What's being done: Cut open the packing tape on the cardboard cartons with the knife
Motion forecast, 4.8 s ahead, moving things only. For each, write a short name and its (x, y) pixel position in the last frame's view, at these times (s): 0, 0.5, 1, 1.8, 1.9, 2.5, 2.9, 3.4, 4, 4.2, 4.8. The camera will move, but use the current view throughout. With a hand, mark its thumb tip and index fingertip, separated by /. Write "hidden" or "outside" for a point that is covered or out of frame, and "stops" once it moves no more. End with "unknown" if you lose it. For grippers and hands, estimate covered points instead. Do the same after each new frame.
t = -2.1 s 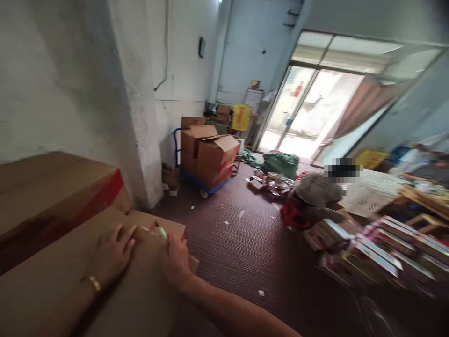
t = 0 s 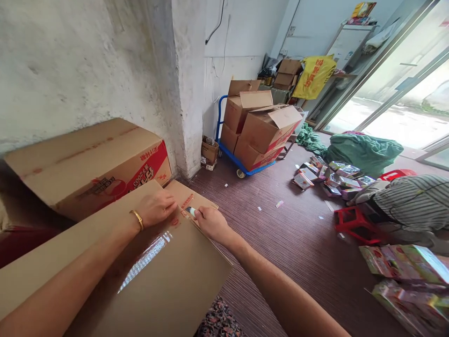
pale green utility knife: (193, 213) (188, 206) (186, 206) (242, 254) (227, 263) outside outside outside outside outside outside
large taped cardboard carton: (123, 276) (123, 276) (123, 276) (123, 276) (123, 276) (123, 276) (148, 309) (157, 298) (157, 298) (152, 300) outside
left hand: (177, 203)/(175, 207) (180, 198)/(171, 204) (180, 196)/(172, 202) (158, 209)/(160, 215) unknown
right hand: (196, 211)/(197, 220) (189, 204)/(190, 214) (188, 204)/(193, 214) (238, 241)/(237, 254) (220, 253)/(220, 268) outside (190, 284)/(197, 262) (194, 281)/(203, 257) (194, 281)/(203, 257) (193, 280)/(201, 258) outside

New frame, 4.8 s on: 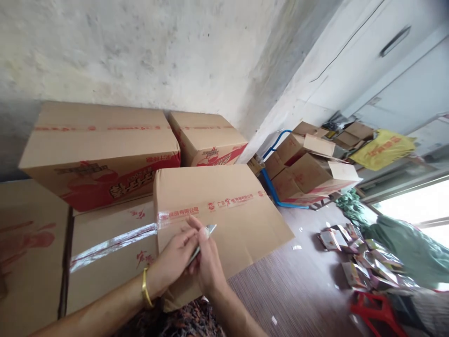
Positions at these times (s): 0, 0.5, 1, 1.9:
pale green utility knife: (202, 242) (214, 221) (194, 216) (166, 222)
large taped cardboard carton: (217, 225) (221, 227) (228, 228) (225, 225)
left hand: (205, 234)/(204, 249) (160, 238)/(159, 237) (164, 241)/(162, 244) (154, 242)/(157, 253)
right hand: (200, 229)/(189, 221) (214, 220)/(208, 215) (195, 216)/(195, 219) (177, 221)/(174, 223)

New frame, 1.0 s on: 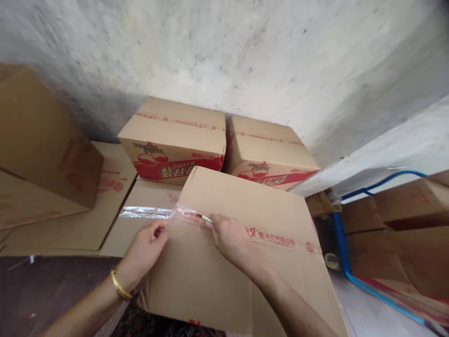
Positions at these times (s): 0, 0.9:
pale green utility knife: (208, 222) (181, 213)
left hand: (169, 230)/(170, 231) (164, 226)/(162, 237)
right hand: (208, 223)/(208, 226) (190, 218)/(189, 218)

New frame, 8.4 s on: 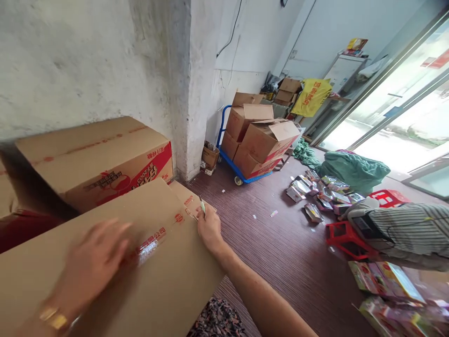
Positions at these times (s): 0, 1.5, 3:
pale green utility knife: (203, 209) (190, 214) (179, 214)
large taped cardboard carton: (123, 271) (123, 271) (114, 300)
left hand: (128, 237)/(134, 223) (183, 206)/(186, 205) (155, 232)/(158, 213)
right hand: (201, 209)/(198, 212) (184, 207)/(181, 206) (170, 206)/(173, 203)

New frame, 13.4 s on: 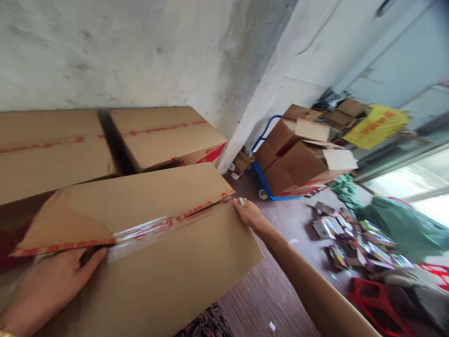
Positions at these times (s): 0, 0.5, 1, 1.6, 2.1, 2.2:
pale green utility knife: (241, 201) (241, 204) (230, 201) (197, 216) (202, 219) (201, 219)
large taped cardboard carton: (140, 253) (154, 251) (151, 255) (149, 250) (161, 254) (161, 253)
left hand: (100, 247)/(96, 254) (92, 253)/(91, 269) (97, 254)/(93, 271) (98, 251)/(94, 262) (97, 260)/(95, 273) (98, 259)/(94, 273)
right hand: (233, 199)/(232, 209) (234, 200)/(235, 210) (226, 205)/(227, 211) (202, 216)/(200, 218) (205, 217)/(204, 222) (205, 217)/(204, 223)

